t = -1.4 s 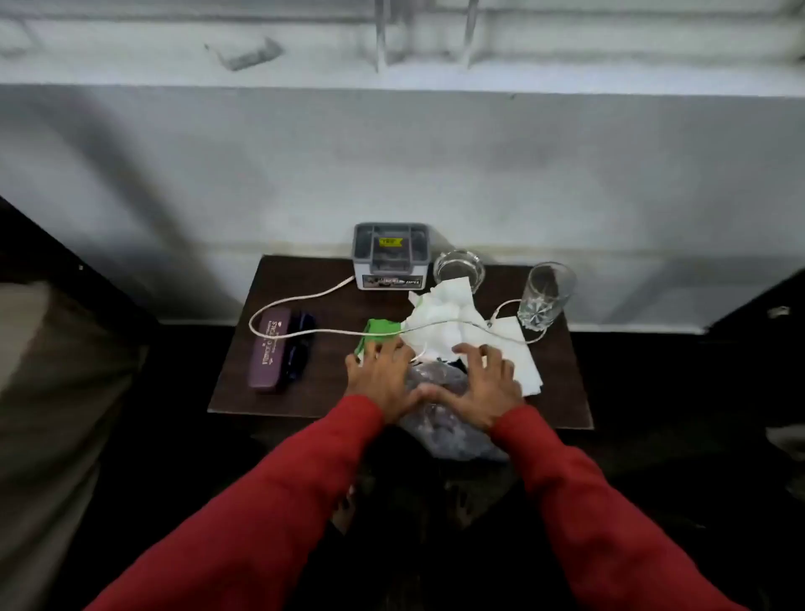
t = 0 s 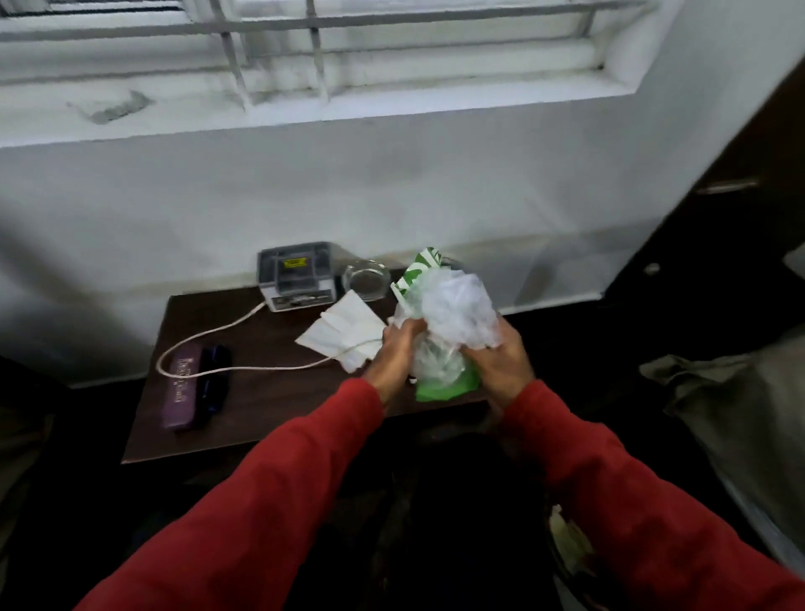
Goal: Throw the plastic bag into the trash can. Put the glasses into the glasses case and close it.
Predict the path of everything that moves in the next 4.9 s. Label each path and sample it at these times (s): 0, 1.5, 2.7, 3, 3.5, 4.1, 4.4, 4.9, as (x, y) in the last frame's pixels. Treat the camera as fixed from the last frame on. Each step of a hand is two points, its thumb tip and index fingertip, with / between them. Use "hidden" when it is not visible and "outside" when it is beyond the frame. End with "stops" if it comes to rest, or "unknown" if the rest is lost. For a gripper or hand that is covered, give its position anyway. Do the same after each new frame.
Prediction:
crumpled plastic bag with green wrapper: (445, 322) (613, 520) hidden hidden hidden hidden hidden hidden
blue glasses: (214, 378) (214, 378) (214, 378) (224, 376) (289, 364) (257, 358) (292, 328) (279, 358)
purple glasses case: (181, 388) (181, 388) (180, 368) (197, 379) (259, 389) (247, 397) (257, 368) (245, 364)
left hand: (424, 316)/(432, 322) (611, 418)/(613, 414) (232, 386)/(167, 375) (234, 394)/(162, 385) (260, 354)/(299, 377) (252, 370)/(255, 391) (248, 353)/(270, 359) (246, 346)/(273, 356)
right hand: (443, 336)/(451, 309) (585, 543)/(599, 512) (341, 390)/(327, 383) (306, 401)/(294, 391) (279, 381)/(278, 382) (273, 379)/(248, 375) (301, 350)/(296, 331) (284, 374)/(285, 346)

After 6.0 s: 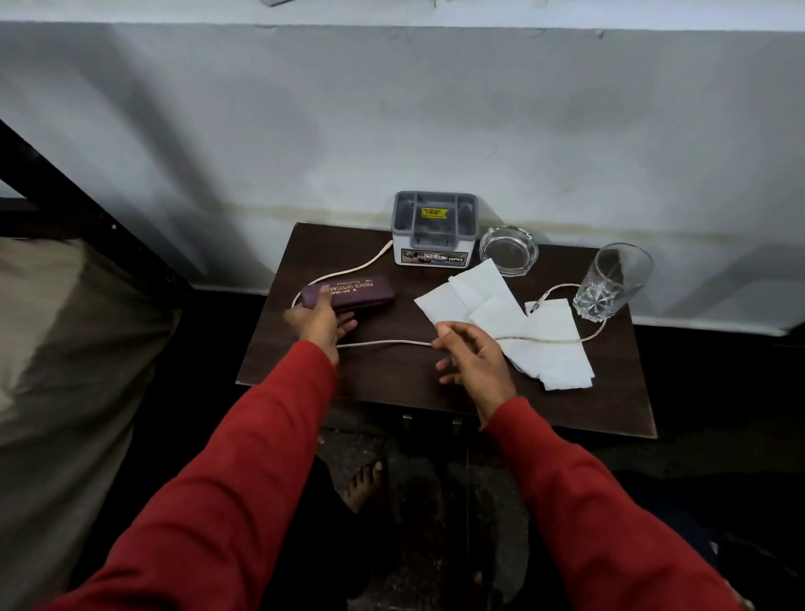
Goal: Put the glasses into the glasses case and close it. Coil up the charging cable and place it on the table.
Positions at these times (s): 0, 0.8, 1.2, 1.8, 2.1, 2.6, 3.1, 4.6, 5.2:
purple glasses case: (348, 294) (383, 324) stops
white charging cable: (396, 341) (413, 285) (474, 262) (607, 256) (607, 265) (555, 296) (551, 304) hidden (427, 494)
left hand: (330, 289)/(323, 297) (367, 292)/(359, 288) (410, 280)/(405, 259) (397, 307)/(381, 310) (426, 327)/(410, 338) (472, 356)/(465, 377) (470, 360)/(473, 346) (522, 390)/(557, 441) (366, 173)/outside
right hand: (442, 327)/(437, 329) (438, 350)/(452, 289) (548, 276)/(551, 275) outside (771, 283)/(762, 272) (632, 262)/(630, 266) (624, 292)/(613, 298) unknown

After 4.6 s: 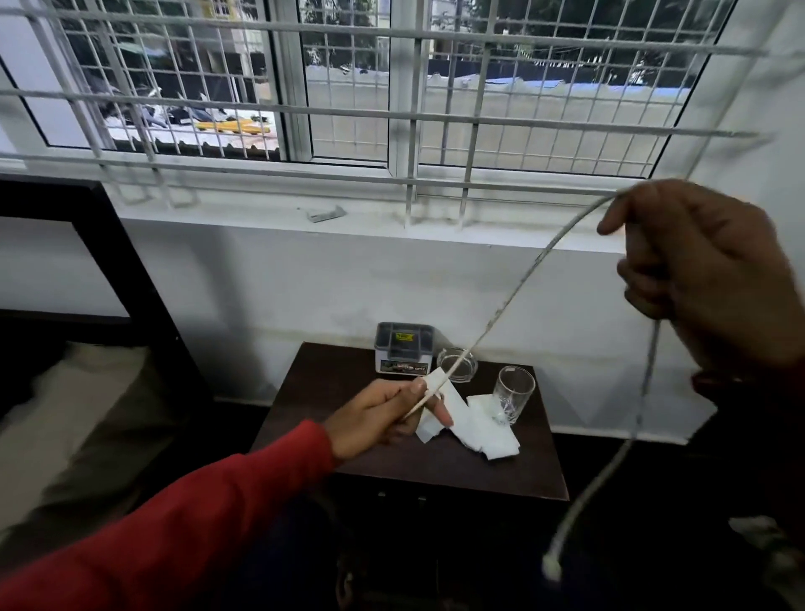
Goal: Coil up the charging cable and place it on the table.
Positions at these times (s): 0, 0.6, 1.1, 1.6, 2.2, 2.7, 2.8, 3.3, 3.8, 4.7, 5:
white charging cable: (541, 258) (394, 404) (423, 388) (447, 411) (435, 428) (428, 433) (426, 431) (445, 425) (434, 436) (410, 417) (361, 388)
left hand: (428, 376)/(451, 414) (377, 306)/(365, 259) (429, 334)/(478, 345) (440, 385)/(459, 441) (447, 396)/(444, 447) (433, 379)/(418, 390) (433, 376)/(412, 386) (420, 396)/(424, 405) (424, 418)/(415, 404) (388, 400)/(401, 389) (340, 381)/(345, 375)
right hand: (646, 185)/(610, 231) (437, 481)/(417, 476) (458, 383)/(446, 389) (482, 358)/(477, 356) (450, 404)/(465, 401) (448, 398)/(452, 399) (448, 397)/(448, 397) (459, 392)/(468, 397) (446, 399)/(453, 406) (450, 385)/(437, 390) (440, 396)/(428, 407)

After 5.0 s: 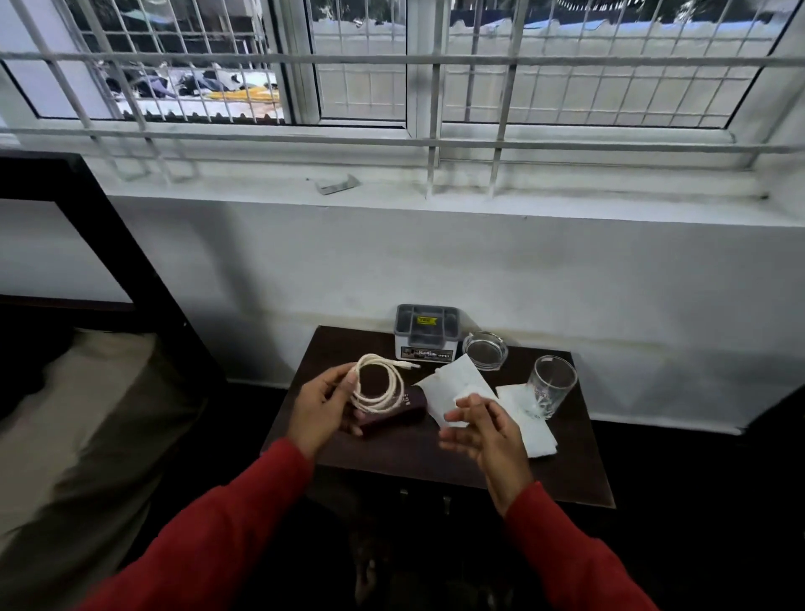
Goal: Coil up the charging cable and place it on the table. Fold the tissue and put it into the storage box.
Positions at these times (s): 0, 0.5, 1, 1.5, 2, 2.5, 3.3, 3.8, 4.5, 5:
purple glasses case: (391, 409) (391, 409) (391, 409) (392, 400) (357, 401) stops
white charging cable: (379, 384) (353, 353) (354, 346) stops
clear drinking glass: (548, 385) (548, 385) (548, 385) (548, 385) (550, 376) (548, 361) (538, 358) stops
white paper tissue: (528, 421) (528, 421) (528, 421) (528, 421) (528, 421) (521, 445) (515, 454) (499, 425) (469, 300) (465, 299)
white paper tissue: (479, 396) (479, 396) (479, 396) (479, 396) (479, 396) (479, 400) (478, 417) (443, 380) (416, 353) (414, 349)
white paper tissue: (449, 387) (449, 387) (449, 387) (449, 387) (453, 387) (440, 398) (450, 435) (423, 423) (413, 398) (410, 397)
left hand: (355, 378)/(361, 370) (339, 348)/(339, 349) (353, 346)/(340, 343) (402, 410)/(394, 378) (436, 407)/(441, 382) (509, 454)/(510, 421) (462, 410)/(456, 399) (421, 386)/(417, 387) (407, 363)/(406, 367) (405, 361)/(404, 364)
right hand: (470, 397)/(455, 408) (465, 382)/(452, 393) (465, 391)/(462, 398) (537, 369)/(582, 364) (530, 375)/(568, 359) (532, 355)/(577, 343) (504, 432)/(526, 408) (493, 407)/(503, 408) (469, 294)/(492, 277) (457, 301)/(472, 290)

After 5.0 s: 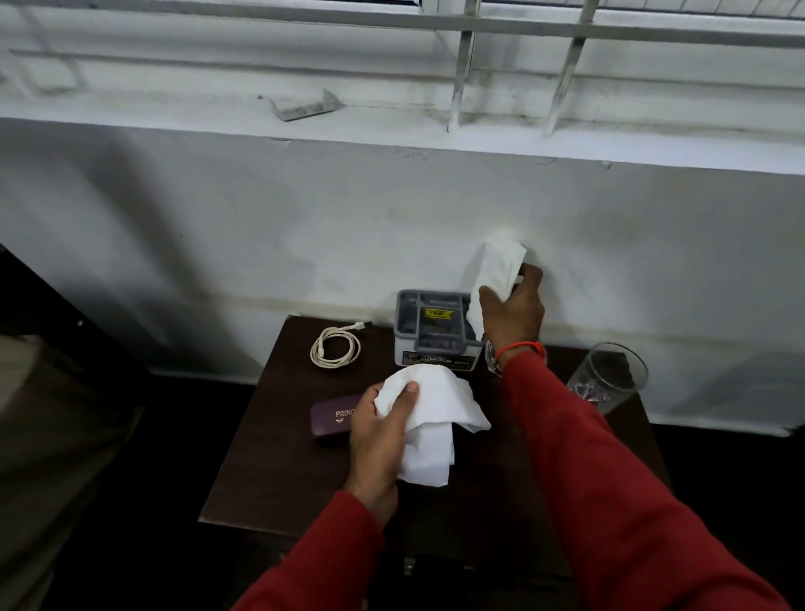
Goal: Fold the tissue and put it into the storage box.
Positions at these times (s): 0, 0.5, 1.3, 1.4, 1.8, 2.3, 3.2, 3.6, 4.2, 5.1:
white paper tissue: (496, 285) (489, 286) (481, 292) (467, 297) (467, 289) (449, 301) (494, 308) (482, 316) stops
white paper tissue: (443, 396) (438, 397) (434, 399) (434, 398) (437, 398) (436, 398) (434, 397) (430, 384) (448, 296) (395, 309)
white paper tissue: (426, 451) (426, 452) (426, 451) (425, 449) (427, 449) (428, 450) (429, 448) (420, 438) (415, 411) (411, 408)
left hand: (414, 384)/(412, 387) (413, 385)/(411, 388) (413, 381)/(411, 386) (413, 382)/(411, 386) (413, 382)/(412, 385) (414, 382)/(412, 385) (415, 380)/(413, 385) (409, 365)/(405, 357) (413, 382)/(400, 379) (399, 371)/(400, 372)
right hand: (487, 289)/(508, 273) (491, 301)/(503, 287) (484, 296)/(492, 300) (475, 313)/(485, 316) (483, 307)/(488, 306) (448, 320)/(477, 295) (493, 316)/(527, 296) (432, 370)/(426, 358) (468, 293)/(475, 286) (407, 286)/(409, 281)

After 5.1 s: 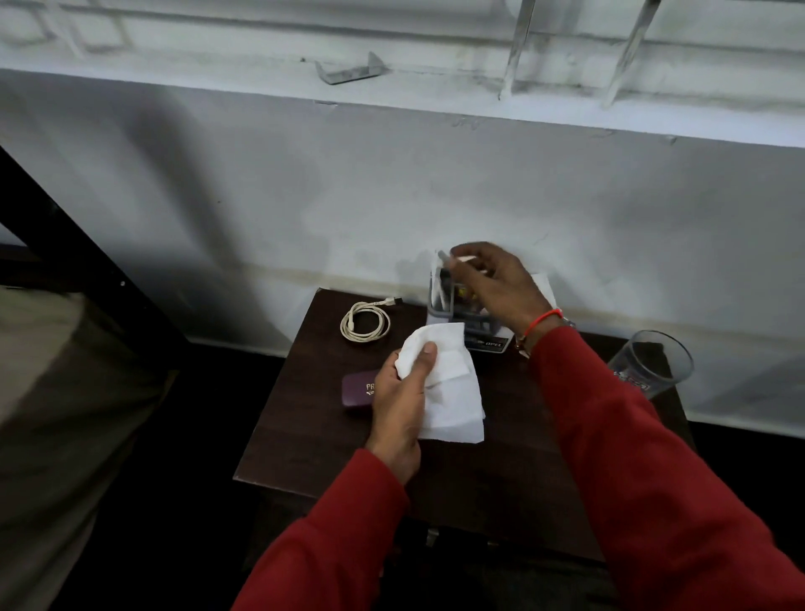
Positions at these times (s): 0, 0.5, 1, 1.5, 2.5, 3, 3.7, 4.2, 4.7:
white paper tissue: (444, 384) (450, 346) (454, 342) (471, 339) (447, 329) (494, 264) (500, 270) (496, 271) (496, 250)
left hand: (434, 346)/(434, 348) (427, 333)/(424, 324) (420, 336)/(416, 329) (429, 346)/(427, 334) (416, 333)/(394, 305) (409, 330)/(409, 325) (420, 334)/(420, 329) stops
right hand: (447, 260)/(448, 256) (456, 299)/(444, 294) (458, 314)/(449, 299) (496, 325)/(488, 309) (467, 318)/(457, 304) (528, 258)/(509, 247) (546, 264)/(514, 259) (514, 279)/(506, 263) (531, 240)/(515, 230)

